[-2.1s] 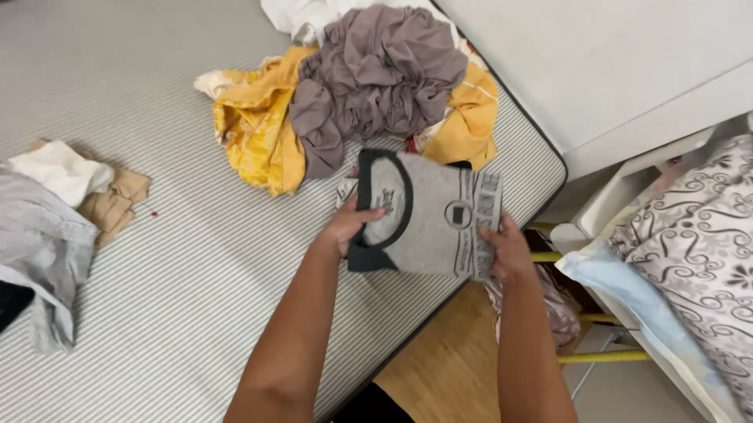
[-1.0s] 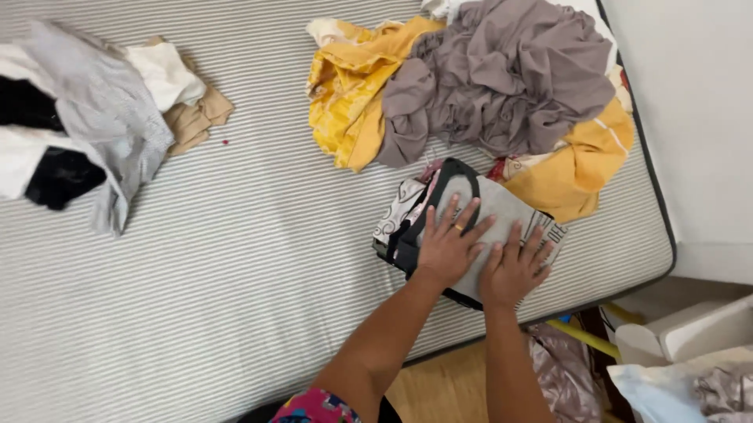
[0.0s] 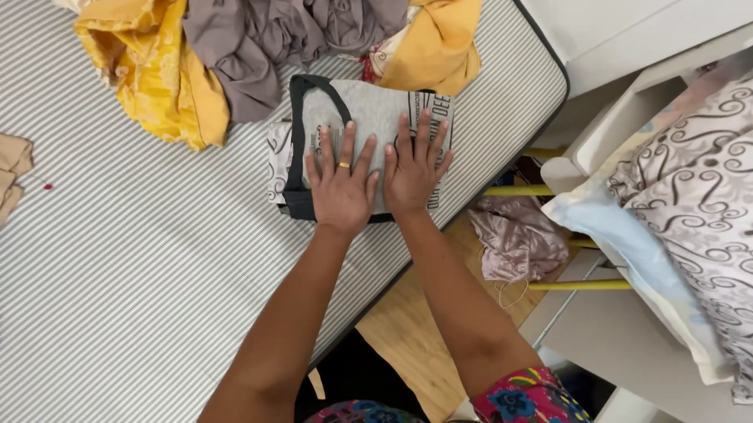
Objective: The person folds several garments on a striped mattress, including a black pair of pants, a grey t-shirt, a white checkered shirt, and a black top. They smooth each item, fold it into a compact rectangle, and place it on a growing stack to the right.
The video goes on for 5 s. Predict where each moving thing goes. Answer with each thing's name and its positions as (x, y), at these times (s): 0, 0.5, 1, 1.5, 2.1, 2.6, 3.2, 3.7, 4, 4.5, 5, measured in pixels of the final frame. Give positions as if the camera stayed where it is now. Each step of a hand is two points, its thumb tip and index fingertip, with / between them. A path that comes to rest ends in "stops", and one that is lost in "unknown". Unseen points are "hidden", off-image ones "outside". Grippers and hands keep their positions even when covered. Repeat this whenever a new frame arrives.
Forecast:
grey printed t-shirt with dark collar: (372, 135) (373, 148) (397, 126) stops
left hand: (375, 172)/(371, 136) (362, 207)/(362, 171) (302, 354)/(295, 318) outside outside outside outside outside (24, 395)/outside (42, 422)/(43, 414) (171, 411)/(178, 405)
right hand: (389, 146)/(403, 115) (377, 189)/(387, 156) (333, 347)/(342, 315) outside outside outside outside outside outside outside outside

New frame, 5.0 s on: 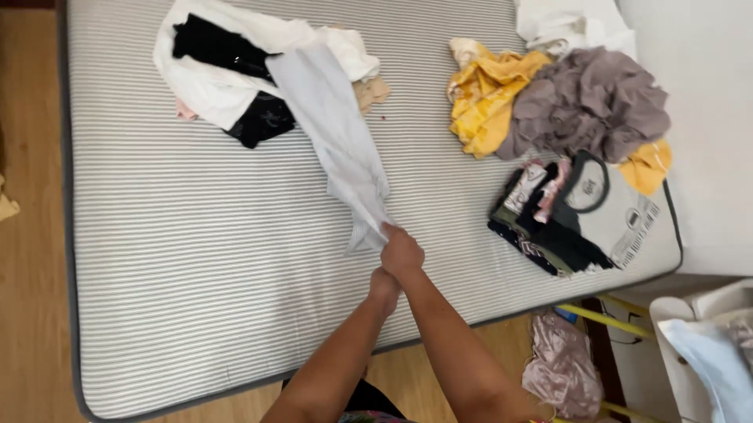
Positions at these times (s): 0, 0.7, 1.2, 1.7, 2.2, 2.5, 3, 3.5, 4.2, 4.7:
white checkered shirt: (341, 147) (377, 217) (385, 218) (398, 237) (441, 339) (468, 337) (462, 313) (482, 275) (416, 253) (401, 260)
left hand: (398, 265)/(403, 265) (424, 299)/(421, 305) (423, 273)/(420, 277) (428, 275)/(427, 246) (503, 326)/(506, 331) (524, 330)/(538, 333) (531, 289)/(527, 279) (500, 217)/(506, 222) (372, 233)/(368, 234) (348, 233)/(345, 231)
right hand: (387, 246)/(386, 223) (436, 320)/(423, 300) (440, 313)/(429, 294) (433, 334)/(423, 310) (527, 327)/(526, 313) (548, 336)/(541, 325) (525, 370)/(526, 358) (564, 344)/(561, 331) (472, 320)/(464, 310) (455, 321)/(450, 300)

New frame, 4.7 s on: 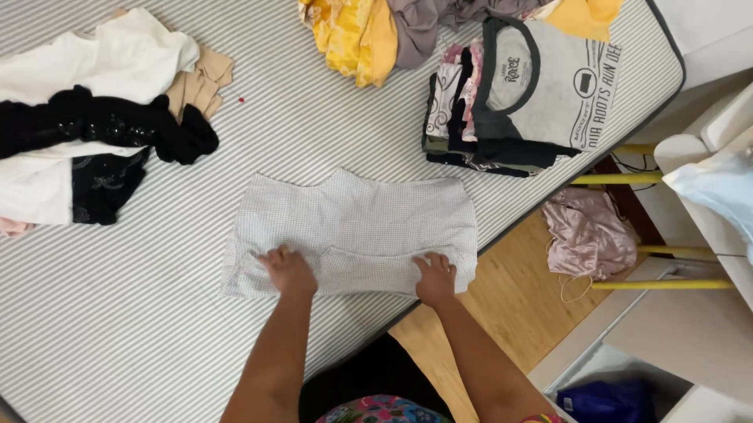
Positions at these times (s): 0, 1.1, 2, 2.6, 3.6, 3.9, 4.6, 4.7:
left hand: (269, 258)/(273, 249) (246, 268)/(242, 269) (230, 261)/(230, 265) (248, 267)/(229, 268) (326, 259)/(317, 250) (300, 280)/(283, 268) (332, 274)/(324, 242) (355, 280)/(338, 249)
right hand: (424, 283)/(414, 261) (449, 241)/(447, 234) (446, 266)/(444, 270) (442, 263)/(463, 250) (459, 259)/(464, 249) (462, 268)/(476, 255) (385, 296)/(398, 264) (380, 297)/(391, 266)

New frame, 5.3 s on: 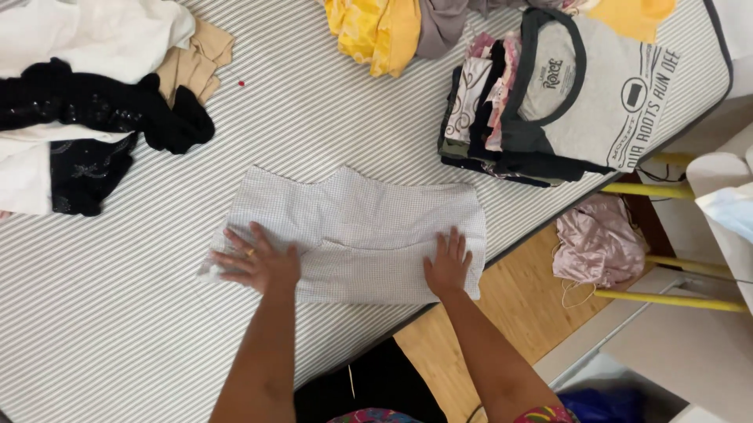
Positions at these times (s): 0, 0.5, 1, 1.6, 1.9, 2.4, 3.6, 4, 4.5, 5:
white checkered shirt: (351, 240) (348, 243) (342, 248) (349, 258) (351, 260) (356, 265) (355, 267) (342, 261) stops
left hand: (295, 243)/(254, 221) (341, 205)/(344, 173) (334, 194)/(335, 194) (324, 276)/(332, 263) (309, 252)/(286, 226) (255, 215)/(236, 199) (328, 247)/(305, 217) (389, 294)/(381, 259) (390, 312)/(387, 266) (390, 314)/(389, 267)
right hand: (426, 258)/(440, 234) (422, 217)/(417, 190) (441, 221)/(434, 212) (438, 288)/(439, 270) (392, 301)/(405, 266) (389, 288)/(410, 257) (452, 277)/(481, 260) (451, 282)/(471, 279) (450, 282)/(477, 273) (452, 289)/(452, 283)

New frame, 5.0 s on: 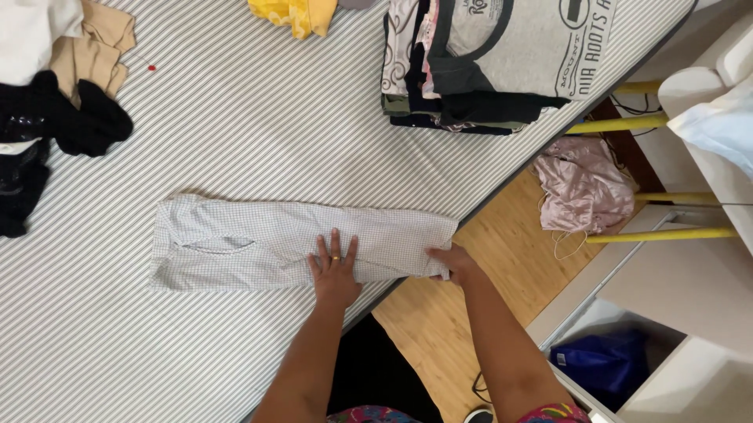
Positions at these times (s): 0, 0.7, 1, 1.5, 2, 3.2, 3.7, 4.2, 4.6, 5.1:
white checkered shirt: (302, 243) (305, 250) (306, 250) (300, 246) (275, 253) (286, 247) (282, 234) (293, 227) (285, 222) (284, 222)
left hand: (361, 285)/(353, 236) (341, 213)/(371, 211) (261, 239)/(308, 233) (285, 247)/(292, 237) (229, 260)/(233, 249) (218, 217)/(208, 219) (203, 194)/(202, 204) (218, 197)/(216, 202) (216, 192)/(206, 195) (258, 230)/(234, 197)
right hand: (428, 251)/(429, 245) (396, 252)/(400, 222) (327, 297)/(327, 259) (349, 257)/(364, 225) (315, 267)/(325, 238) (335, 205)/(346, 197) (351, 187)/(356, 183) (355, 200)/(359, 198) (351, 202)/(368, 192) (314, 268)/(323, 232)

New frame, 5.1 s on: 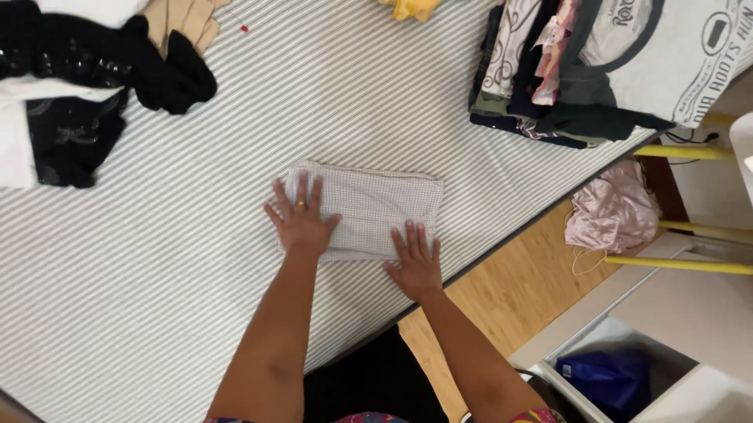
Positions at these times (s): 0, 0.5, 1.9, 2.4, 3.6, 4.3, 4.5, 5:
white checkered shirt: (362, 213) (369, 212) (389, 197) (410, 268) (460, 331) (463, 366) (461, 355) (435, 288)
left hand: (341, 218)/(319, 181) (373, 236)/(351, 199) (402, 198)/(380, 186) (406, 195)/(387, 179) (405, 263)/(408, 234) (413, 281)/(427, 256) (411, 283)/(429, 259) (402, 278)/(432, 259)
right hand: (383, 263)/(396, 228) (398, 265)/(410, 236) (390, 234)/(405, 196) (339, 335)/(348, 272) (543, 390)/(606, 362) outside outside outside

